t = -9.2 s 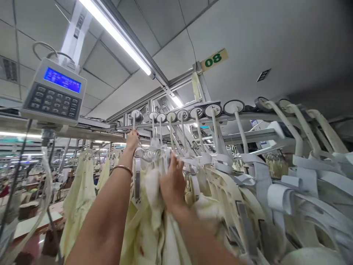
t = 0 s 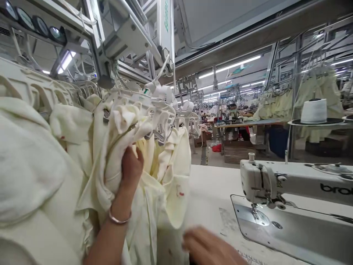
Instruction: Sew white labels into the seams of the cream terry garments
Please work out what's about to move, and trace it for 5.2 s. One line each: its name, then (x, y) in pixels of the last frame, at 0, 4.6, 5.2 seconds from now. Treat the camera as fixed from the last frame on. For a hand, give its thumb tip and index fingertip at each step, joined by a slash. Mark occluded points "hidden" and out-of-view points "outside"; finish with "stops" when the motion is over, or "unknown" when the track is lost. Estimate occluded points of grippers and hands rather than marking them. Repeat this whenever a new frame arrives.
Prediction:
cream terry garment: (127, 184) (194, 170) (194, 170)
left hand: (138, 149)/(136, 144) (199, 132)/(207, 134) (252, 193)/(255, 194)

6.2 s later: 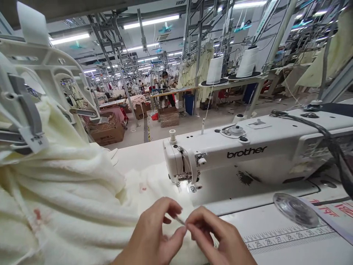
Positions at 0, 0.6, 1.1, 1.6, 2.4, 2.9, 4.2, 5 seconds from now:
cream terry garment: (77, 210) (77, 210) (93, 204) (107, 198) (114, 197) (113, 197) (109, 192) (112, 191)
small white label: (181, 222) (190, 220) (188, 214) (187, 210) (186, 206) (186, 206) (181, 193) (179, 191)
left hand: (181, 231)/(181, 220) (191, 217)/(183, 221) (165, 193)/(169, 196) (182, 203)/(181, 207) (182, 204)/(181, 206) (176, 213)/(180, 199) (172, 221)/(183, 202) (173, 214)/(181, 196)
right hand: (191, 220)/(192, 233) (195, 211)/(197, 227) unknown

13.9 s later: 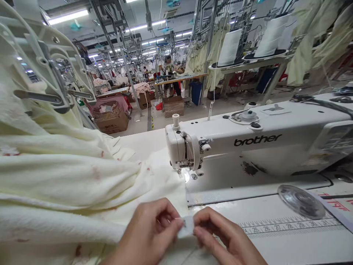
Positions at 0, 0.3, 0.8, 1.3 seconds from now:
cream terry garment: (77, 195) (90, 187) (103, 186) (106, 185)
small white label: (186, 226) (176, 188) (184, 191) (183, 191)
left hand: (182, 214)/(177, 222) (170, 184)/(173, 185) (179, 186)/(178, 189) (180, 190)/(179, 192)
right hand: (194, 221)/(194, 227) (192, 221)/(187, 218) (193, 204)/(193, 198) (195, 206)/(189, 195)

